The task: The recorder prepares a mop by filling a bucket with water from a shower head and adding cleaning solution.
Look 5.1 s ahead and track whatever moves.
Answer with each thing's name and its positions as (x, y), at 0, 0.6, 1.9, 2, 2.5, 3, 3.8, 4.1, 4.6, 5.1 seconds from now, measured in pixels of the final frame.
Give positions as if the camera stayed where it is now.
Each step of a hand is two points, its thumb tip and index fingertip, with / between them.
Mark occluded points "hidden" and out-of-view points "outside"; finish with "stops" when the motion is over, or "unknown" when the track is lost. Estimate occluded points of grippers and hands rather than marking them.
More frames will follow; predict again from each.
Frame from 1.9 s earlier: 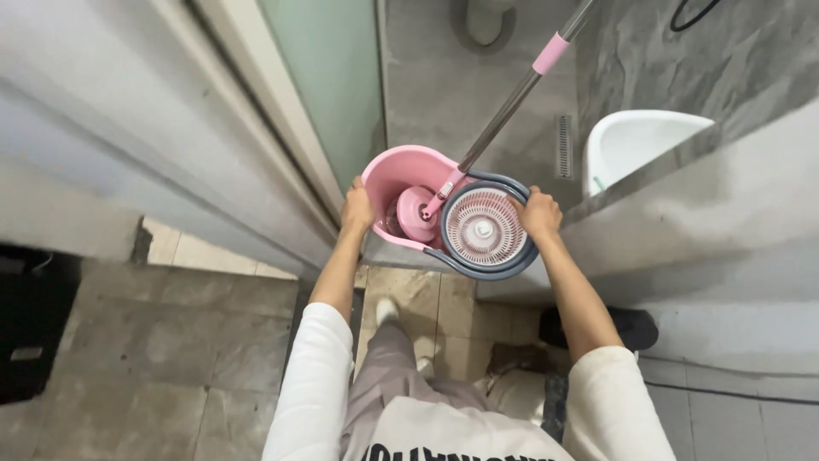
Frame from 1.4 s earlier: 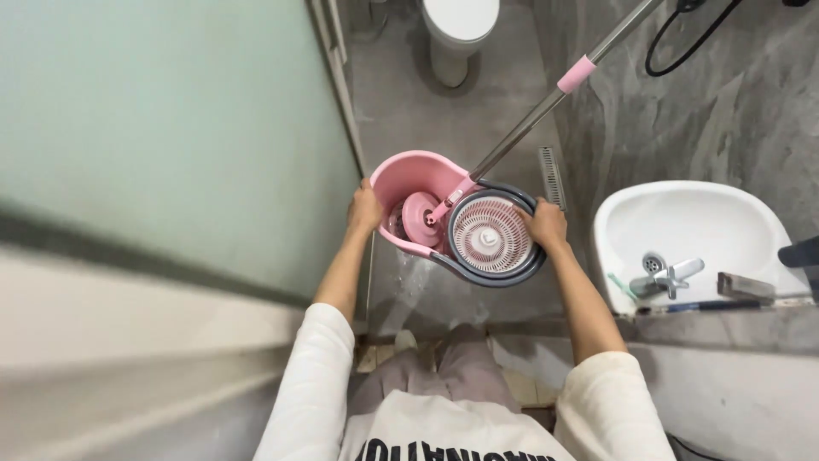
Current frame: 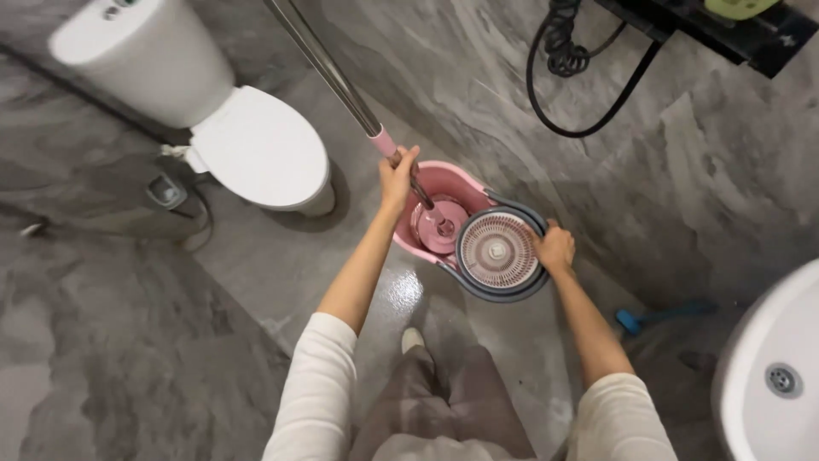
pink spin mop bucket with grey handle: (468, 233) (477, 231) (485, 229) stops
pink mop with steel pole: (384, 143) (447, 149) (464, 154) (467, 141) (498, 124) (497, 152) (509, 142) (516, 135) (518, 137) (486, 130)
black shower control knob: (783, 41) (783, 41) (783, 41) (783, 41) (783, 41) (783, 41) (801, 41) (800, 46) (790, 59) (790, 59)
left hand: (415, 149)/(409, 168) (465, 157)/(460, 164) (478, 158)/(473, 163) (481, 145)/(476, 150) (517, 112)/(510, 112) (499, 150)/(508, 139) (520, 140)/(530, 135) (531, 131)/(535, 125) (533, 133)/(538, 126) (496, 115)/(500, 113)
right hand: (521, 227)/(546, 223) (520, 225)/(540, 226) (508, 210)/(523, 206) (501, 195)/(514, 187) (517, 115)/(528, 105) (595, 119)/(610, 111) (817, 52)/(764, 72) (818, 57)/(762, 75) (812, 91)/(744, 80) (633, 7)/(607, 30)

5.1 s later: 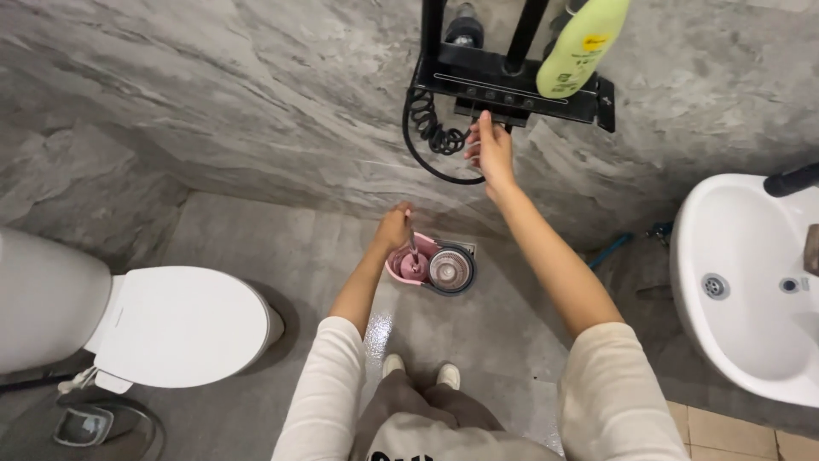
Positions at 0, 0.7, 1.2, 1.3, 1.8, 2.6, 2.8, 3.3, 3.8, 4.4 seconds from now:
pink mop with steel pole: (408, 225) (391, 230) (395, 230) (392, 233) (389, 262) (372, 307) (381, 313) (385, 316) (378, 304) (400, 247)
left hand: (410, 210)/(412, 206) (394, 218)/(395, 210) (398, 220)/(400, 212) (395, 223)/(397, 216) (400, 271)/(397, 257) (388, 316)/(375, 302) (397, 319)/(386, 309) (398, 313)/(391, 306) (391, 318)/(379, 303) (363, 271)/(358, 209)
right hand: (484, 112)/(471, 129) (430, 66)/(453, 34) (455, 117)/(448, 67) (446, 128)/(444, 95) (442, 214)/(446, 201) (442, 268)/(443, 246) (445, 266)/(446, 244) (449, 267)/(451, 245) (446, 273)/(448, 250) (381, 269)/(391, 263)

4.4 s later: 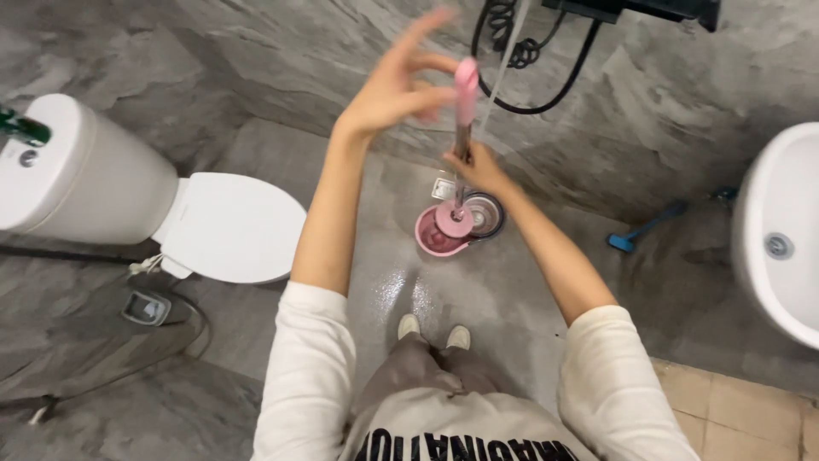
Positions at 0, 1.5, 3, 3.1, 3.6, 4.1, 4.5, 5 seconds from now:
pink mop with steel pole: (463, 141) (310, 93) (470, 186) (465, 193) (455, 198) (450, 192) (460, 187) (468, 194)
left hand: (439, 128)/(441, 67) (377, 87)/(381, 115) (490, 185)/(474, 183) (485, 192)/(472, 190) (464, 192)/(461, 185) (460, 186)/(458, 180) (472, 185)/(474, 179) (487, 195)/(488, 179)
right hand: (442, 159)/(451, 157) (480, 190)/(515, 141) (497, 177)/(504, 153) (498, 180)/(505, 158) (478, 184)/(482, 167) (470, 176)/(475, 162) (460, 170)/(464, 153) (463, 176)/(468, 173)

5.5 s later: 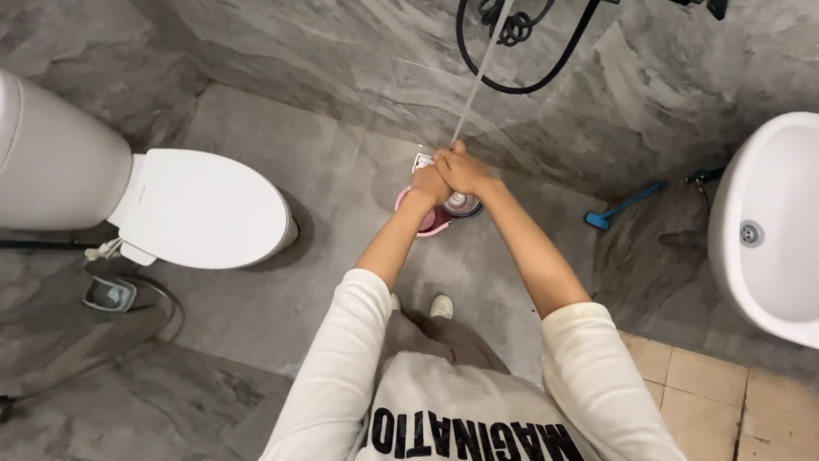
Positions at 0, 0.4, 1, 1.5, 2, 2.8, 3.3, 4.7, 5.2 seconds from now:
pink mop with steel pole: (436, 177) (437, 179) (446, 179) (403, 195) (401, 188) (419, 180) (449, 212) (414, 181) (396, 184)
left hand: (455, 179)/(449, 172) (454, 177)/(448, 168) (464, 181)/(459, 169) (411, 201)/(400, 187) (414, 206)/(400, 187) (424, 164)/(420, 168) (412, 150)/(417, 159) (399, 150)/(399, 158) (384, 152)/(389, 167)
right hand: (435, 159)/(434, 158) (439, 157)/(434, 157) (449, 156)/(447, 155) (465, 185)/(476, 173) (469, 179)/(479, 167) (472, 181)/(481, 168) (481, 186)/(489, 175) (474, 189)/(483, 175) (476, 185)/(482, 176)

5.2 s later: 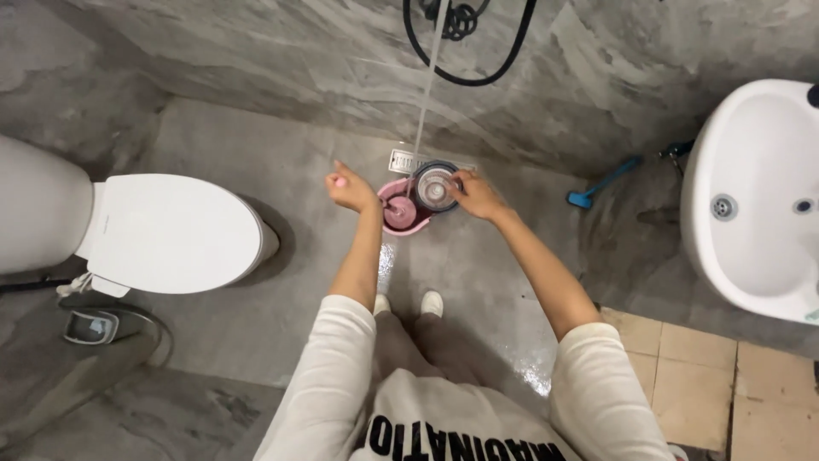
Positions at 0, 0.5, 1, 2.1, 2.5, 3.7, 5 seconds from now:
pink mop with steel pole: (365, 196) (376, 193) (363, 179) (400, 218) (400, 210) (384, 196) (348, 214)
left hand: (349, 165)/(355, 179) (378, 165)/(381, 174) (348, 128)/(342, 142) (419, 227)/(409, 227) (412, 194)/(408, 199) (392, 176)/(386, 171) (309, 236)/(320, 226)
right hand: (445, 189)/(451, 178) (444, 189)/(450, 177) (442, 187)/(449, 171) (437, 202)/(444, 187) (445, 200)/(451, 184) (440, 204)/(445, 190) (381, 225)/(374, 196)

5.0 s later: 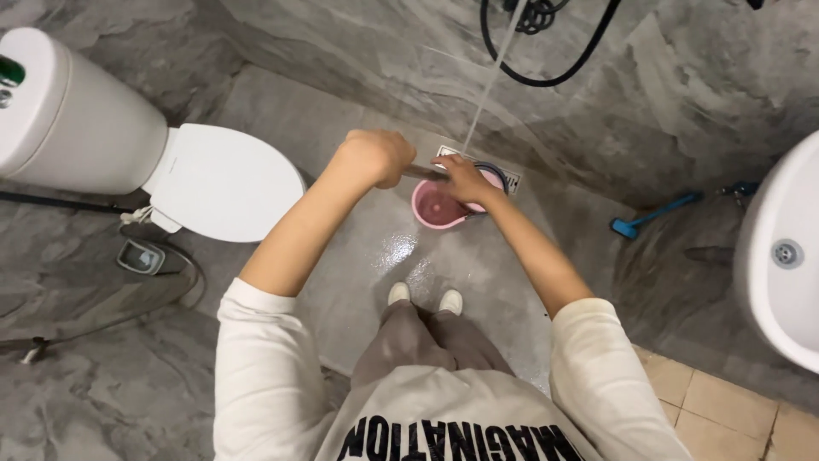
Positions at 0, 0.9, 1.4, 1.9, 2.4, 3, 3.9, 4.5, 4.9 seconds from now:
pink mop with steel pole: (409, 169) (391, 163) (322, 202) (294, 88) (441, 32) (472, 94) (472, 38) (394, 67) (233, 71)
left hand: (377, 173)/(387, 169) (349, 172)/(353, 161) (450, 158)/(447, 150) (451, 137)/(444, 118) (486, 118)/(481, 114) (472, 135)/(459, 129) (499, 16)/(478, 48) (355, 83)/(334, 63) (154, 162)/(153, 163)
right hand: (435, 191)/(434, 162) (515, 176)/(523, 163) (492, 160)/(514, 118) (504, 151)/(569, 104) (520, 87)/(533, 47) (457, 100)/(458, 84) outside (360, 66)/(372, 72) (203, 62)/(240, 82)

